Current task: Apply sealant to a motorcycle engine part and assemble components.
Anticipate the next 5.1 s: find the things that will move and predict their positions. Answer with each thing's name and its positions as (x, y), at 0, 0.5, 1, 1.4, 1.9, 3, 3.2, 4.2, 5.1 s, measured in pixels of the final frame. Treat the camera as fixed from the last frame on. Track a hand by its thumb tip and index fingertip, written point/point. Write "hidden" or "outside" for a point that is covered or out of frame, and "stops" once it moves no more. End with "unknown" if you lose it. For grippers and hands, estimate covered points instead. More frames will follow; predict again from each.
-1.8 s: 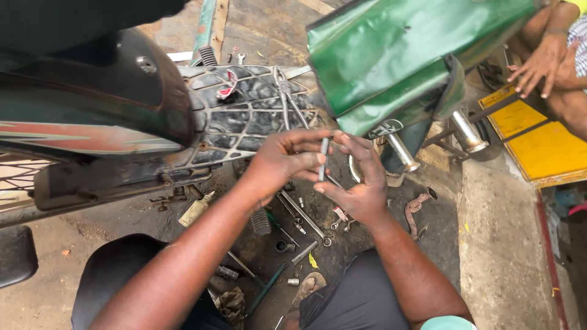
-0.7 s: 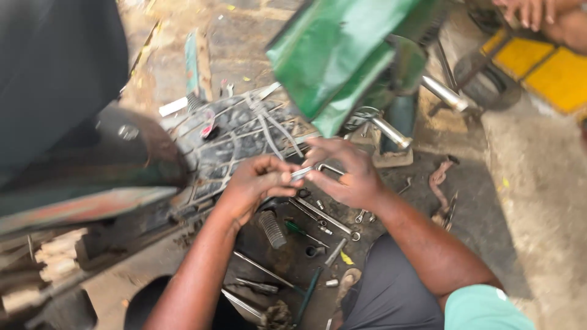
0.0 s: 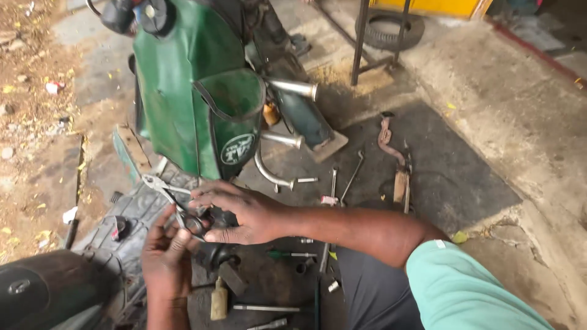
oval metal flange gasket: (191, 223) (188, 227) (185, 232) (185, 228) (192, 230) (165, 224) (167, 226) (176, 219) (163, 225)
left hand: (189, 230)/(178, 207) (185, 235)/(172, 211) (185, 240)/(170, 217) (181, 236)/(173, 211) (182, 232)/(181, 207) (158, 227)/(149, 209) (158, 228)/(148, 210) (173, 224)/(157, 207) (150, 230)/(142, 211)
right hand: (211, 239)/(191, 202) (211, 252)/(194, 227) (214, 261)/(192, 238) (215, 243)/(193, 228) (210, 275)/(168, 222) (211, 276)/(172, 232) (213, 269)/(173, 227) (213, 261)/(178, 218) (213, 264)/(182, 214)

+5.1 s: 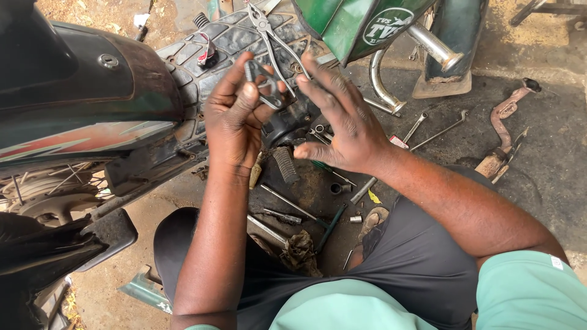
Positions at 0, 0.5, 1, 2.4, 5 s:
oval metal flange gasket: (262, 84) (265, 84) (283, 95) (299, 112) (301, 133)
left hand: (251, 82)/(246, 54) (253, 83)/(252, 57) (275, 93)/(276, 65) (286, 108)/(297, 82) (298, 130)/(292, 122)
right hand: (297, 158)/(298, 86) (303, 168)/(314, 77) (305, 157)/(294, 84) (298, 151)/(300, 83) (387, 166)/(379, 157)

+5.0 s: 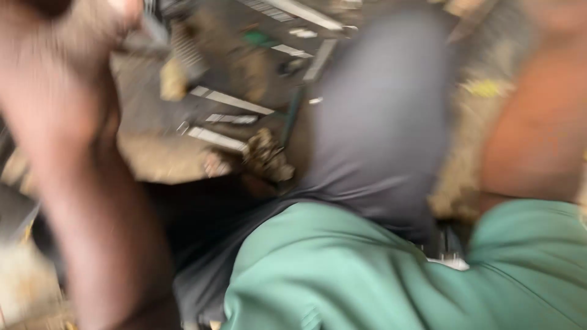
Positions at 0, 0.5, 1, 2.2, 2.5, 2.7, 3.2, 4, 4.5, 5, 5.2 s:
oval metal flange gasket: (156, 20) (97, 61) (51, 93) (125, 111) (175, 77) (218, 58) (258, 47) outside outside outside outside
rusty exhaust pipe with muffler: (470, 14) (470, 14) (449, 98) (359, 21) (355, 17) (304, 84) (304, 84) (304, 84) (343, 42) (325, 51) (294, 69)
right hand: (333, 51)/(320, 32) (437, 67)/(471, 59) (416, 84)/(434, 91) outside outside outside (282, 123)/outside (315, 52)/outside (357, 20)/outside (351, 6)/outside outside

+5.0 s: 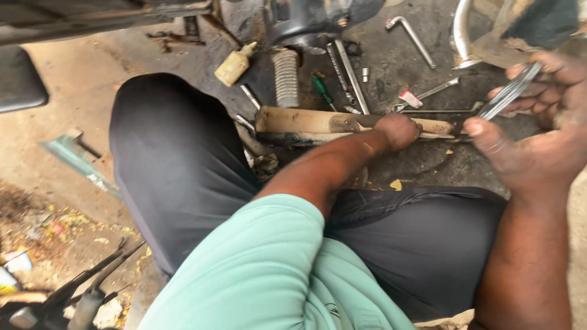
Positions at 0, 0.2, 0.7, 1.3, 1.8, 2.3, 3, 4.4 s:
oval metal flange gasket: (509, 93) (525, 75) (448, 72) (444, 83) (392, 81) (385, 94) (414, 115) (447, 111)
rusty exhaust pipe with muffler: (371, 126) (346, 123) (237, 106) (203, 92) (192, 102) stops
left hand: (414, 132)/(410, 131) (382, 127)/(381, 125) (250, 106)/(257, 98) (225, 96)/(216, 87) (319, 121)/(302, 109) (331, 123)/(309, 106) (333, 126)/(326, 104) (325, 131)/(326, 95)
right hand: (468, 127)/(536, 79) (472, 120)/(540, 64) (443, 110)/(483, 75) (433, 116)/(464, 77) (384, 102)/(406, 73) (378, 111)/(397, 81) (402, 126)/(425, 104) (437, 121)/(452, 107)

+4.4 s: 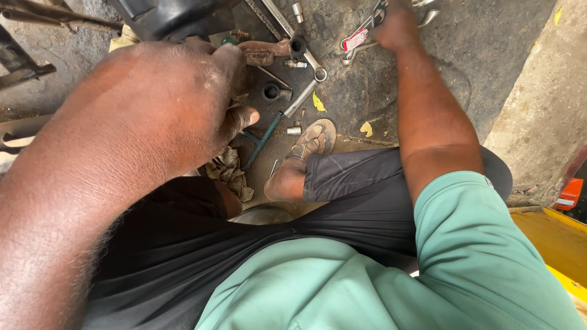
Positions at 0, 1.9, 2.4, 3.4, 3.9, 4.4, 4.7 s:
dirty beige rag: (227, 171) (245, 163) (279, 72) (325, 36) (312, 32) (320, 30) (306, 24)
right hand: (371, 31)/(384, 8) (241, 154)/(237, 144) (274, 30)/(270, 32) (326, 31)/(324, 29) (295, 19)/(304, 17) (333, 7)/(319, 13) (280, 20)/outside

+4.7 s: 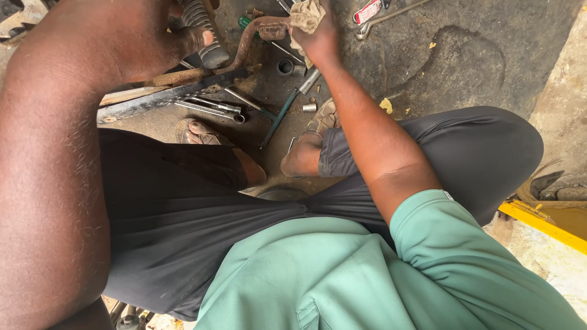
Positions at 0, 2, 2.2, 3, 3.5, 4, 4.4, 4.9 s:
dirty beige rag: (306, 20) (300, 43) (295, 61) stops
silver-handled screwdriver: (218, 105) (218, 105) (218, 105) (234, 118) (261, 123) (321, 67) (368, 74) (349, 81)
right hand: (294, 25)/outside (278, 68)/(282, 63) (246, 115)/(233, 96) (258, 136)/(259, 132) (247, 127)/(258, 128) (268, 21)/(262, 56) outside/(271, 30) (284, 18)/(265, 43)

